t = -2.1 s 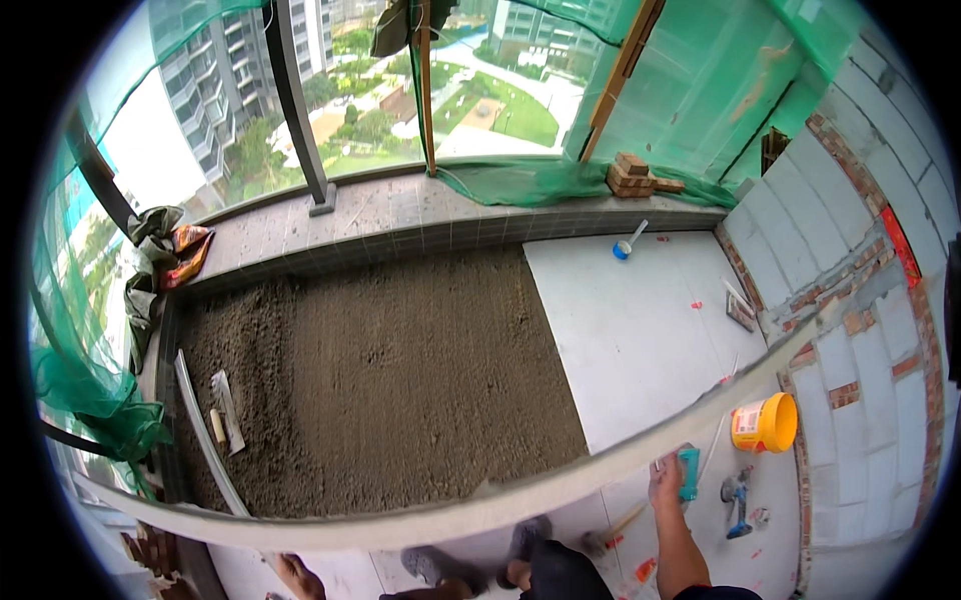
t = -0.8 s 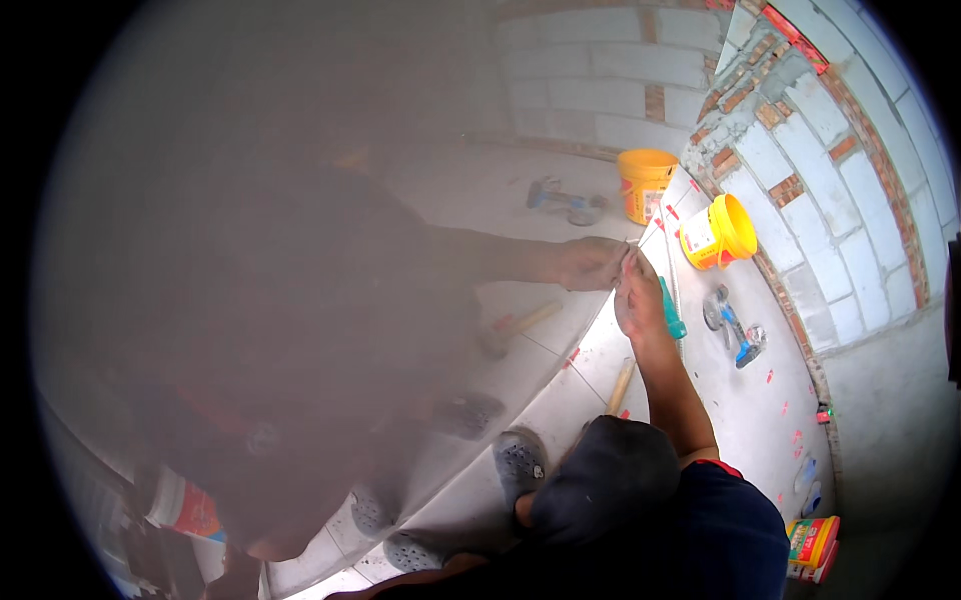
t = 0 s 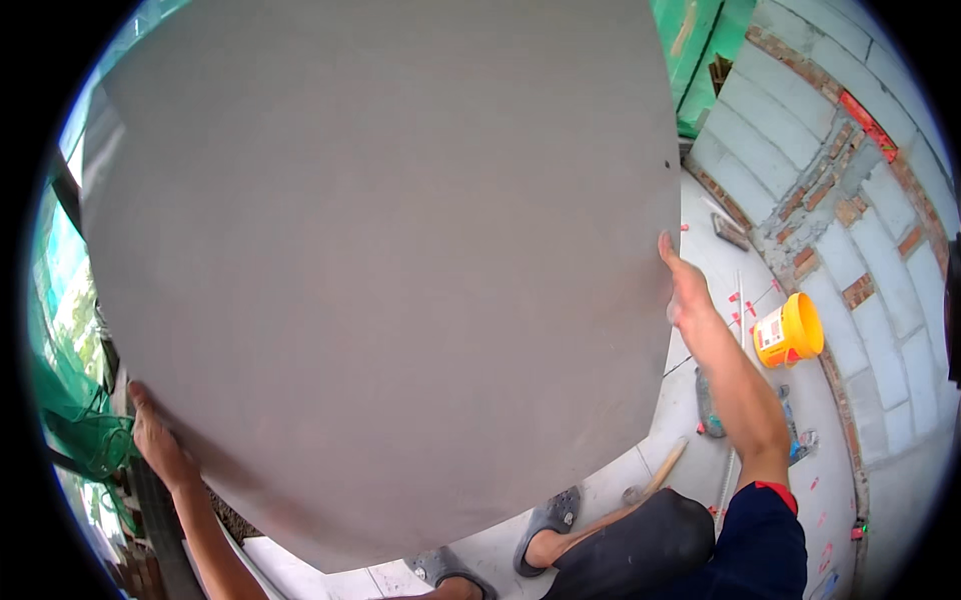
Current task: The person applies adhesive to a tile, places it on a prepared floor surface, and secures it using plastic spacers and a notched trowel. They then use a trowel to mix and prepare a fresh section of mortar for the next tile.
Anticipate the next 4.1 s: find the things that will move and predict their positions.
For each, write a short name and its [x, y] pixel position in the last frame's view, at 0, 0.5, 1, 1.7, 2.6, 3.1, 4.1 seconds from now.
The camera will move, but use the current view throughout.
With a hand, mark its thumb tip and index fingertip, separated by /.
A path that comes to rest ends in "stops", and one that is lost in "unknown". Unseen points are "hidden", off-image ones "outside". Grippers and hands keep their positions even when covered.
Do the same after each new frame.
large glossy grey floor tile: [398, 262] [405, 336] [422, 386] [426, 363] [430, 350] [426, 378] [440, 364]
left hand: [135, 391]/[154, 381] [213, 391]/[237, 399] [255, 415]/[271, 428] [267, 375]/[276, 388] [292, 346]/[295, 370] [296, 342]/[288, 367] [335, 512]/[330, 525]
right hand: [666, 236]/[648, 253] [582, 272]/[596, 292] [562, 302]/[577, 315] [555, 288]/[570, 299] [556, 277]/[575, 285] [567, 273]/[587, 285] [572, 286]/[586, 294]

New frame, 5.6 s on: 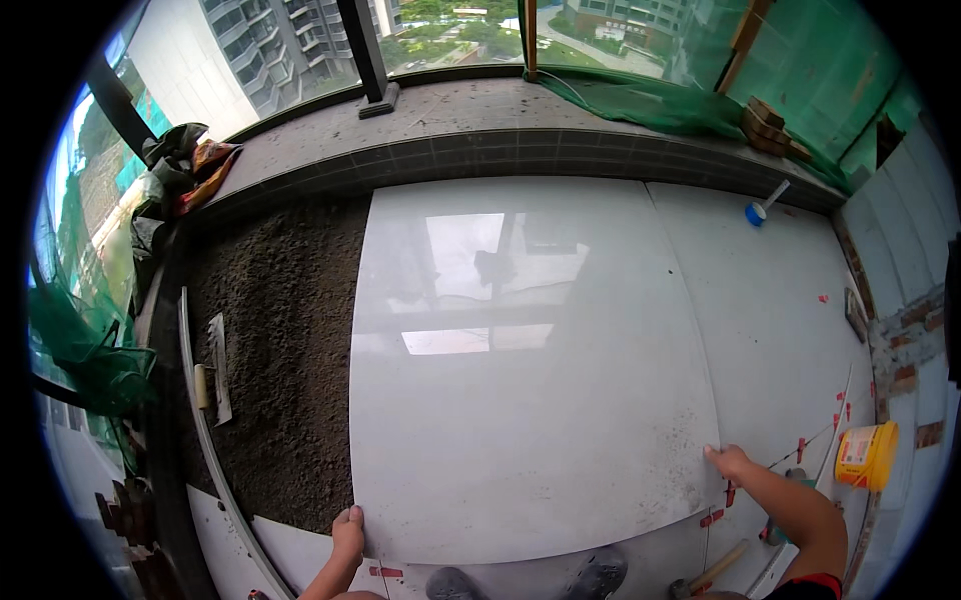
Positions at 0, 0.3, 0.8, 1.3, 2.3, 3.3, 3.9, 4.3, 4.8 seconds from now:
large glossy grey floor tile: [526, 360] [522, 359] [528, 361] [530, 367] [530, 376] [550, 368] [548, 359] [540, 368] [540, 368]
left hand: [358, 506]/[369, 512] [358, 504]/[368, 511] [346, 501]/[358, 509] [345, 504]/[356, 508] [347, 482]/[353, 489] [398, 503]/[381, 513] [403, 505]/[384, 512] [274, 480]/[260, 463] unknown
right hand: [707, 447]/[721, 448] [711, 454]/[719, 463] [709, 462]/[712, 469] [708, 463]/[717, 470] [697, 455]/[711, 457] [679, 426]/[699, 432] [660, 428]/[684, 428] [733, 535]/[742, 535] outside

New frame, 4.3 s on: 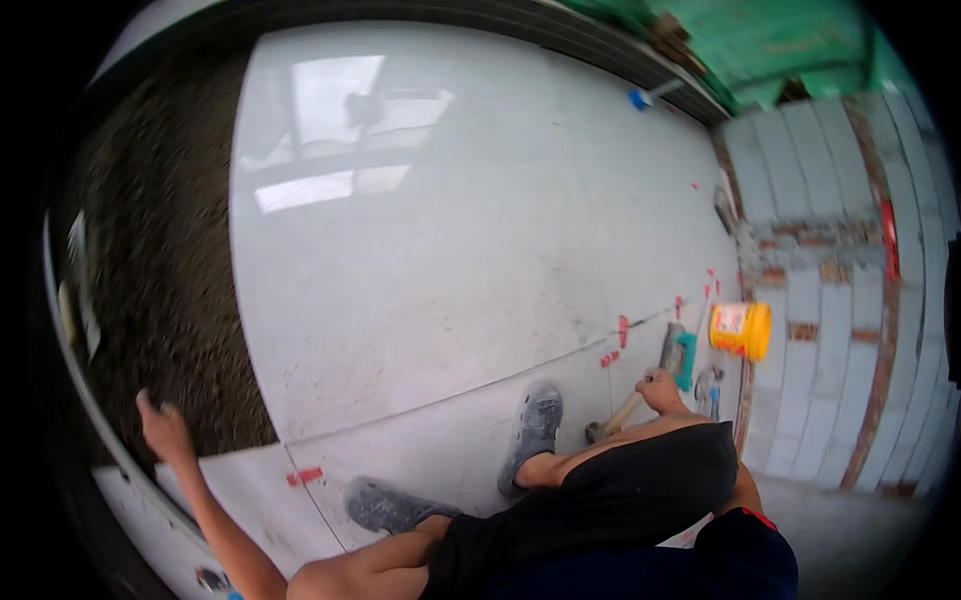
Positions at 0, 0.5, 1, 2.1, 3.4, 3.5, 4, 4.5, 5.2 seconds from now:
crumpled grey-white rag: [720, 431] [720, 431] [720, 431] [720, 431] [632, 500] [639, 497] [666, 459] [595, 319] [363, 311]
right hand: [638, 388]/[646, 388] [654, 523]/[654, 524] [620, 550]/[623, 557] [680, 450]/[686, 451] [627, 505]/[632, 502] [628, 505]/[636, 496] [664, 462]/[660, 459] [610, 412]/[607, 397] [571, 435]/[565, 432]

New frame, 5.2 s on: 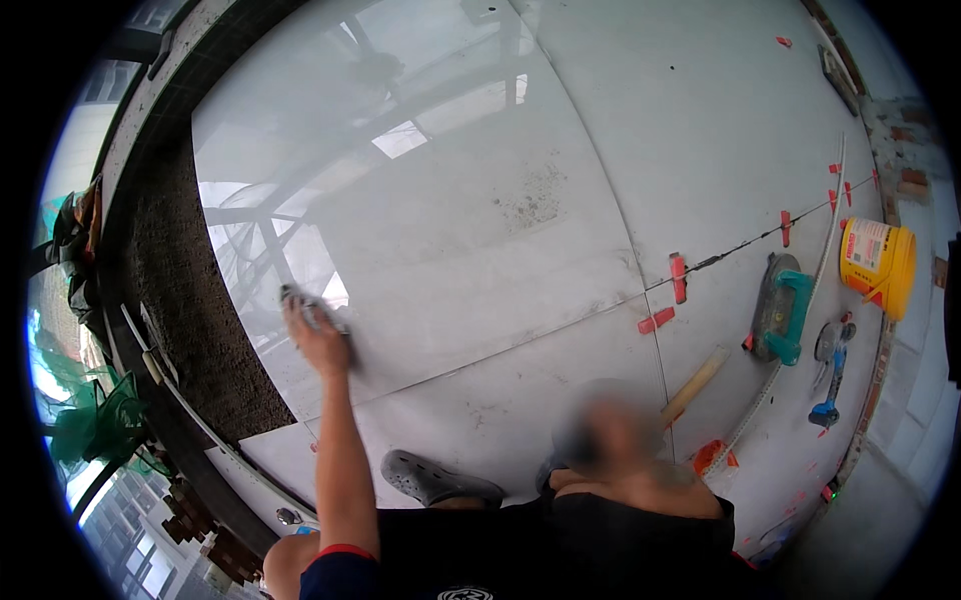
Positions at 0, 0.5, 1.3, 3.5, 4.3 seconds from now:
crumpled grey-white rag: [309, 310] [555, 172] [211, 399] [499, 457] [499, 457]
left hand: [319, 312]/[299, 302] [583, 206]/[563, 171] [237, 405]/[226, 382] [330, 403]/[335, 394] [317, 409]/[323, 404]
right hand: [591, 413]/[588, 406] [593, 403]/[586, 402] [616, 383]/[610, 384] [494, 397]/[502, 383] [510, 400]/[515, 388]

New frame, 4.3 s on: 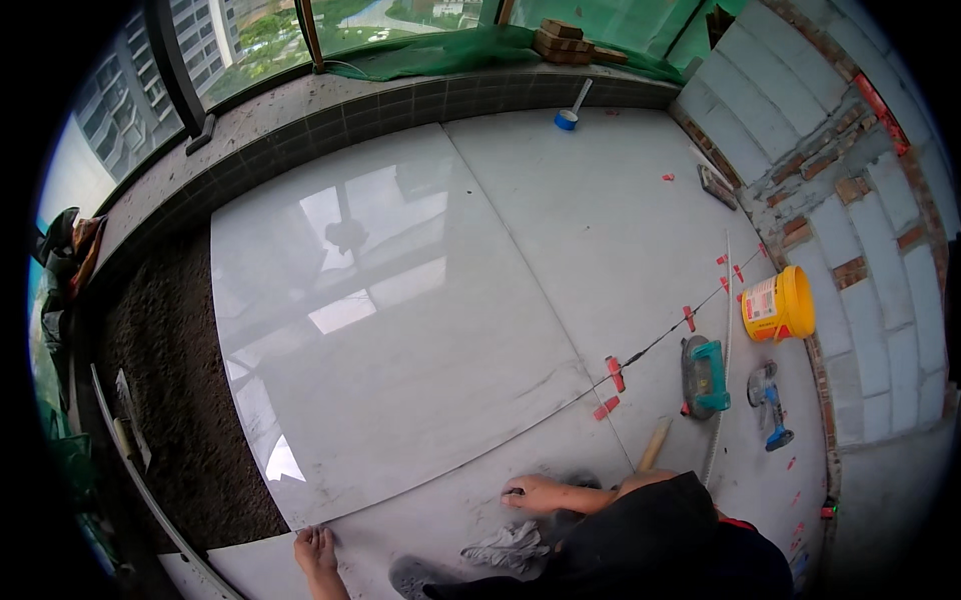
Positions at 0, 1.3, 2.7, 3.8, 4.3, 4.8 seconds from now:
red rubber tile-beating paddle with white handle: [716, 187] [716, 187] [717, 193] [304, 88] [371, 290] [161, 225]
left hand: [304, 528]/[308, 525] [412, 576]/[401, 577] [697, 384]/[688, 409] [629, 365]/[627, 386] [474, 417]/[490, 462] unknown
right hand: [503, 502]/[503, 495] [764, 530]/[754, 520] [709, 174]/[707, 181] [384, 34]/[412, 51] [415, 248]/[437, 241] [254, 148]/[286, 171]

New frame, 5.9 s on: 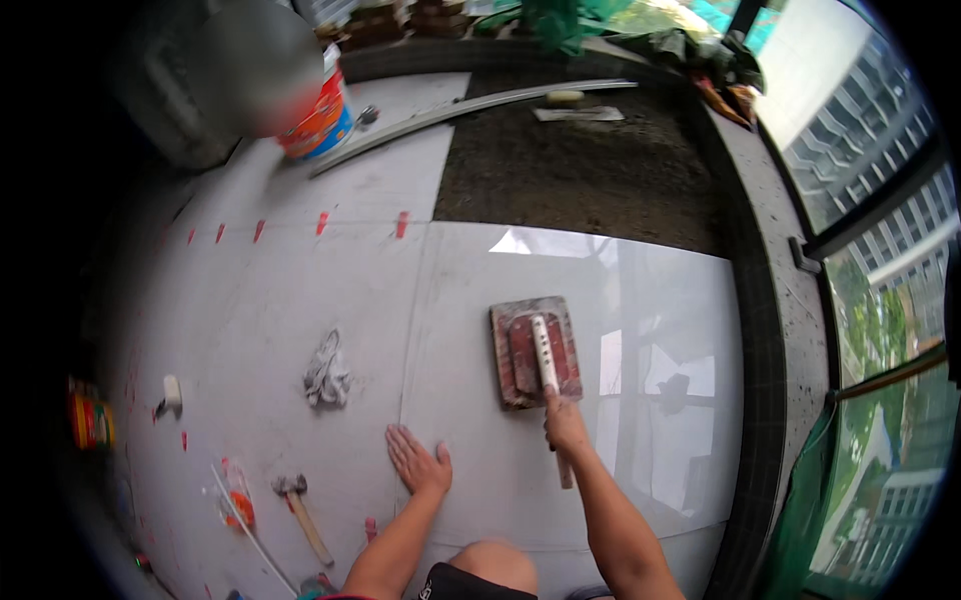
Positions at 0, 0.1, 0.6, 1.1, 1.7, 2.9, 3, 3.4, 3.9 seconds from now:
red rubber tile-beating paddle with white handle: [535, 352] [537, 373] [718, 300] [692, 324] [725, 366] [697, 353] [689, 334] [645, 322] [588, 295]
left hand: [442, 441]/[402, 423] [453, 436]/[417, 413] [502, 406]/[473, 374] [497, 401]/[473, 369] [490, 394]/[468, 364] [508, 412]/[487, 378] [507, 413]/[483, 379] [520, 412]/[491, 379] [477, 421]/[443, 385]
right hand: [547, 390]/[547, 418] [548, 412]/[544, 437] [731, 378]/[707, 406] [711, 352]/[688, 382] [721, 440]/[693, 459] [709, 381]/[693, 404] [702, 347]/[686, 374] [660, 356]/[650, 382] [628, 310]/[627, 347]

